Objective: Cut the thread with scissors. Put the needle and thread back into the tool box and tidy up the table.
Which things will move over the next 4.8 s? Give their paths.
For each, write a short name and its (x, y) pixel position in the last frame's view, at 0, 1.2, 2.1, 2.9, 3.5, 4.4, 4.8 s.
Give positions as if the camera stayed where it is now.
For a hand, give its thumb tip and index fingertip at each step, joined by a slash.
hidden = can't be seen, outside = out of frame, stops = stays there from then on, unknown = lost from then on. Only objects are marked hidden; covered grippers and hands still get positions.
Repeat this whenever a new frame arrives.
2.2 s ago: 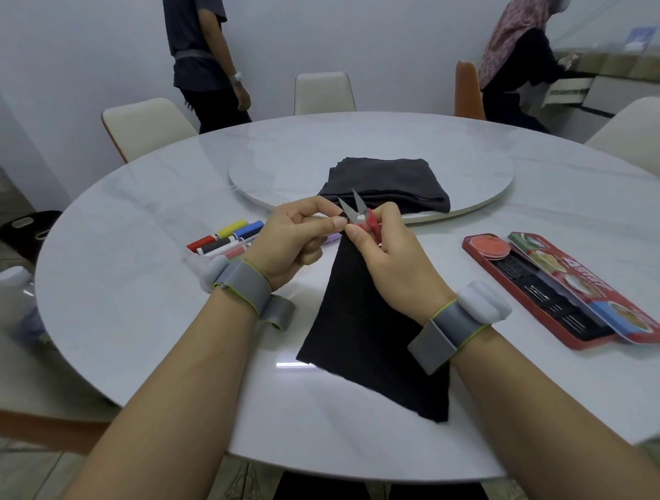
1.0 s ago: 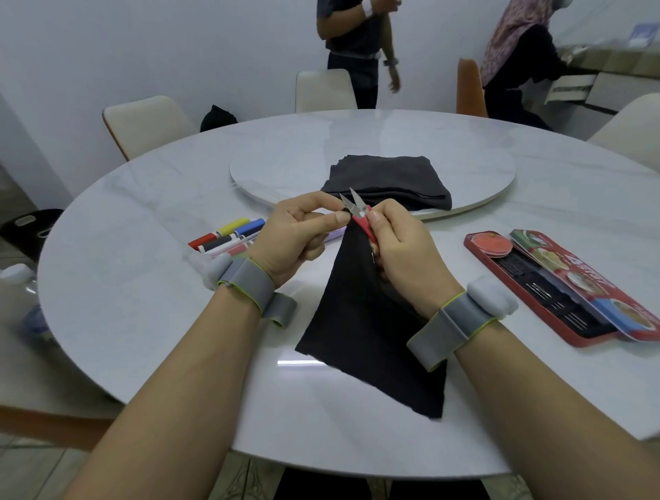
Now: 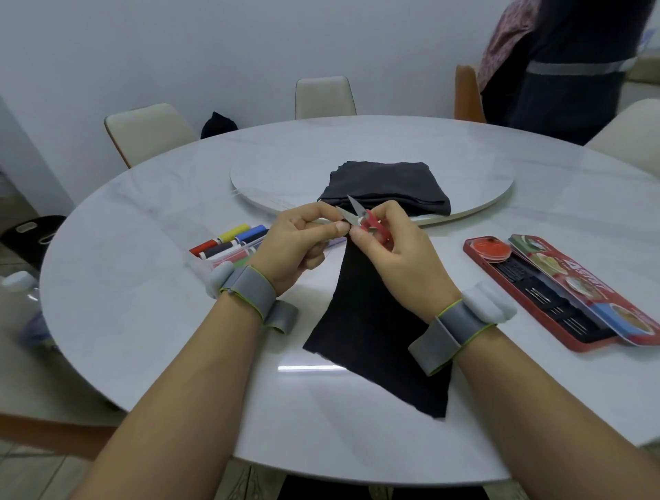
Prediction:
small red-handled scissors: (369, 222) (372, 224) (427, 199) (545, 280) (583, 305) stops
sewing needle with thread: hidden hidden (341, 230) (366, 227) (391, 224) (505, 264) (524, 274)
left hand: (343, 230)/(343, 229) (346, 230)/(350, 225) (333, 214)/(338, 206) (368, 238)/(374, 250) (393, 234)/(397, 231) (395, 249)/(401, 243) (402, 265)/(405, 266)
right hand: (356, 227)/(367, 235) (361, 233)/(369, 229) (413, 210)/(420, 200) (559, 285)/(559, 280) (408, 259)/(405, 242) (523, 225)/(536, 236) (529, 266)/(533, 269)

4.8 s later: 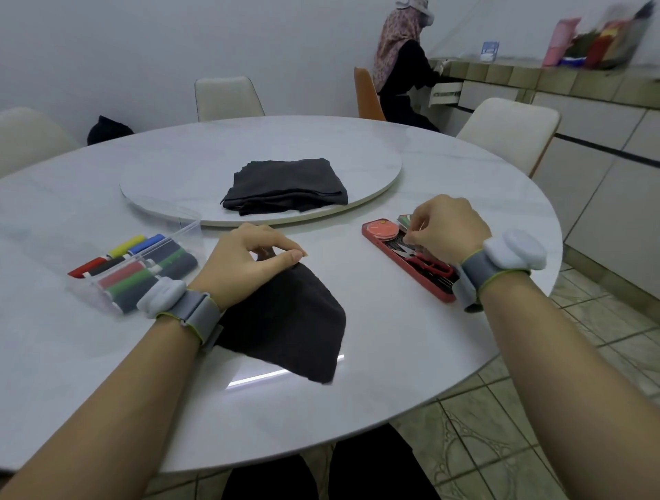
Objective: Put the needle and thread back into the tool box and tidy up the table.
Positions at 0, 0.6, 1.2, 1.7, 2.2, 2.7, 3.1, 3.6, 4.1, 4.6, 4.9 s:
red printed tin lid: (407, 222) (407, 222) (407, 222) (407, 222) (407, 222) (407, 222) (407, 222) (446, 241) (416, 246) (411, 253) (401, 250)
left hand: (299, 252)/(304, 253) (290, 242)/(300, 247) (289, 243)/(300, 246) (290, 243)/(301, 247) (289, 245)/(300, 248) (290, 245)/(300, 248) (290, 245)/(300, 248) (291, 244)/(300, 248) (290, 244)/(301, 248) (289, 245)/(300, 249) (261, 242)/(278, 234)
right hand: (409, 238)/(411, 240) (436, 220)/(434, 220) (419, 235)/(434, 229) (415, 256)/(414, 266) (427, 243)/(426, 247) (424, 246)/(425, 234) (436, 230)/(449, 216) (429, 246)/(453, 223) (403, 256)/(416, 227) (393, 264)/(398, 236) (388, 260)/(392, 234)

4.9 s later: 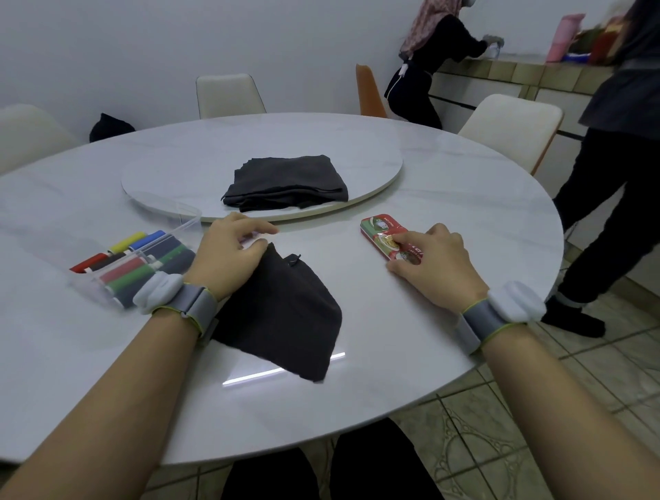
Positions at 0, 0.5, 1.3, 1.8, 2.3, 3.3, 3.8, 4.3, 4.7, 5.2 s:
black cloth with stitched hem: (283, 315) (275, 319) (281, 267) (284, 261) (280, 252) (298, 265) stops
red printed tin lid: (400, 245) (398, 263) stops
left hand: (262, 238)/(279, 230) (270, 253)/(266, 256) (263, 218)/(260, 216) (255, 213)/(260, 208) (234, 190)/(237, 187) (280, 243)/(284, 228) (275, 259)/(282, 236) (273, 260)/(291, 233) (292, 237)/(288, 250) (286, 247)/(279, 242)
right hand: (388, 256)/(393, 231) (303, 249)/(313, 248) (327, 190)/(332, 195) (326, 186)/(328, 180) (339, 178)/(333, 179) (326, 181)/(319, 184) (339, 175)/(334, 178) (331, 178)/(324, 182) (315, 183)/(311, 187) (333, 177)/(326, 180)

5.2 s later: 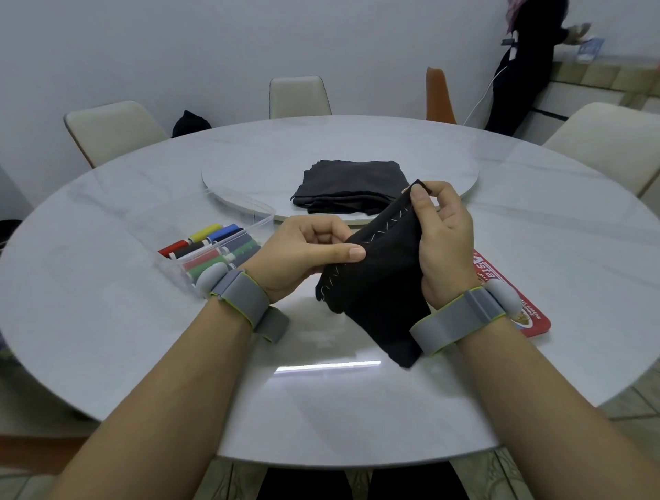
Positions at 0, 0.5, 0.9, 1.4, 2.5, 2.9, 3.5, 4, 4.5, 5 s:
black cloth with stitched hem: (379, 276) (389, 270) (389, 264) (384, 256) (365, 164) (360, 171) (359, 184) (365, 178) (355, 180) (355, 180)
red printed tin lid: (516, 301) (516, 301) (516, 301) (516, 301) (516, 301) (516, 301) (516, 301) (516, 301) (486, 305) (434, 312)
red sewing tin base: hidden hidden hidden hidden hidden hidden hidden hidden (467, 293) (426, 313)
left hand: (360, 258)/(354, 252) (351, 259)/(350, 253) (339, 242)/(342, 234) (321, 204)/(330, 204) (325, 120)/(328, 119) (327, 139)/(325, 141) (352, 171)/(337, 165) (319, 195)/(320, 190) (321, 243)/(326, 243) (281, 229)/(288, 220)
right hand: (415, 188)/(407, 192) (445, 179)/(435, 183) (456, 182)/(444, 184) (449, 176)/(447, 179) (417, 113)/(419, 117) (394, 144)/(385, 144) (364, 169)/(371, 172) (408, 186)/(407, 184) (443, 245)/(463, 231) (398, 275)/(413, 251)

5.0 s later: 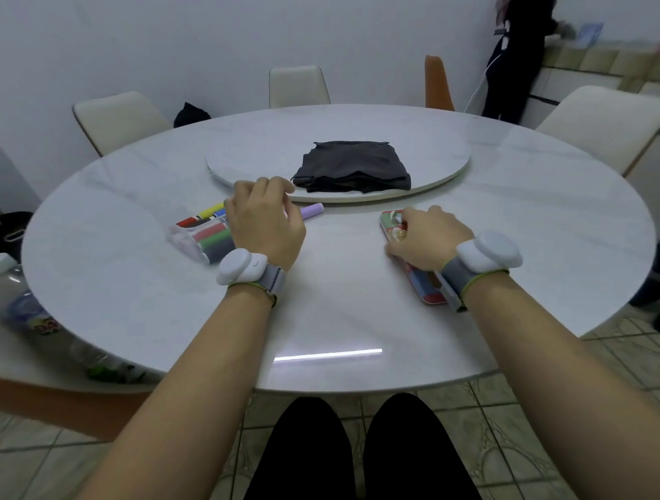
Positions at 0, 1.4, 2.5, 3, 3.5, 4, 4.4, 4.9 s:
red printed tin lid: (415, 260) (386, 262) stops
red sewing tin base: (412, 271) (382, 280) stops
lavender thread spool: (310, 211) (318, 194) (323, 194) (309, 180) (324, 204) (322, 201) (314, 190) (316, 187)
left hand: (282, 201)/(288, 193) (311, 203)/(321, 222) (311, 198)/(306, 209) (297, 186)/(300, 192) (310, 200)/(309, 207) (307, 196)/(310, 199) (297, 193)/(299, 191) (297, 190)/(297, 199)
right hand: (390, 243)/(404, 223) (316, 197)/(321, 200) (326, 192)/(329, 191) (323, 185)/(323, 186) (334, 187)/(328, 196) (331, 178)/(324, 187) (330, 180)/(323, 174) (324, 195)/(324, 180)

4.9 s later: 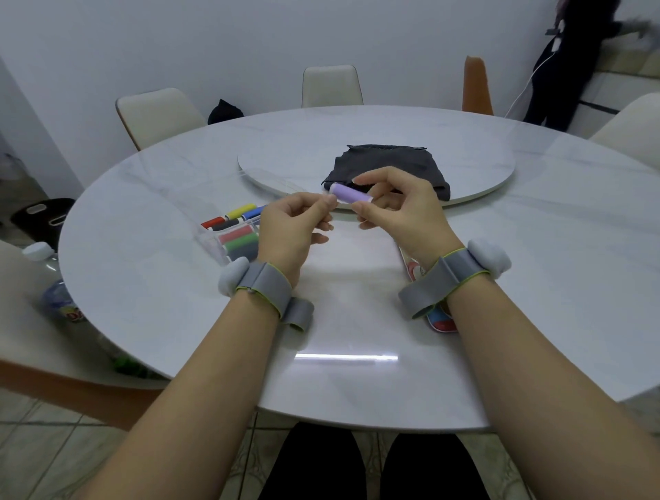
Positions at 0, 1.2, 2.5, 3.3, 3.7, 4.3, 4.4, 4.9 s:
lavender thread spool: (350, 194) (342, 189) (325, 160) (356, 228) (365, 241) stops
clear plastic box of thread spools: (235, 228) (235, 228) (245, 228) (336, 255) (340, 256) (349, 253) stops
left hand: (331, 198)/(330, 207) (328, 197)/(331, 204) (276, 216)/(278, 210) (342, 267)/(352, 259) (348, 268)/(356, 258) (281, 197)/(295, 192) (246, 197)/(260, 184) (223, 223)/(211, 219)
right hand: (359, 205)/(360, 189) (353, 199)/(371, 192) (329, 168)/(333, 159) (357, 232)/(365, 228) (372, 239)/(371, 236) (386, 212)/(385, 190) (394, 213)/(382, 193) (393, 212)/(378, 193)

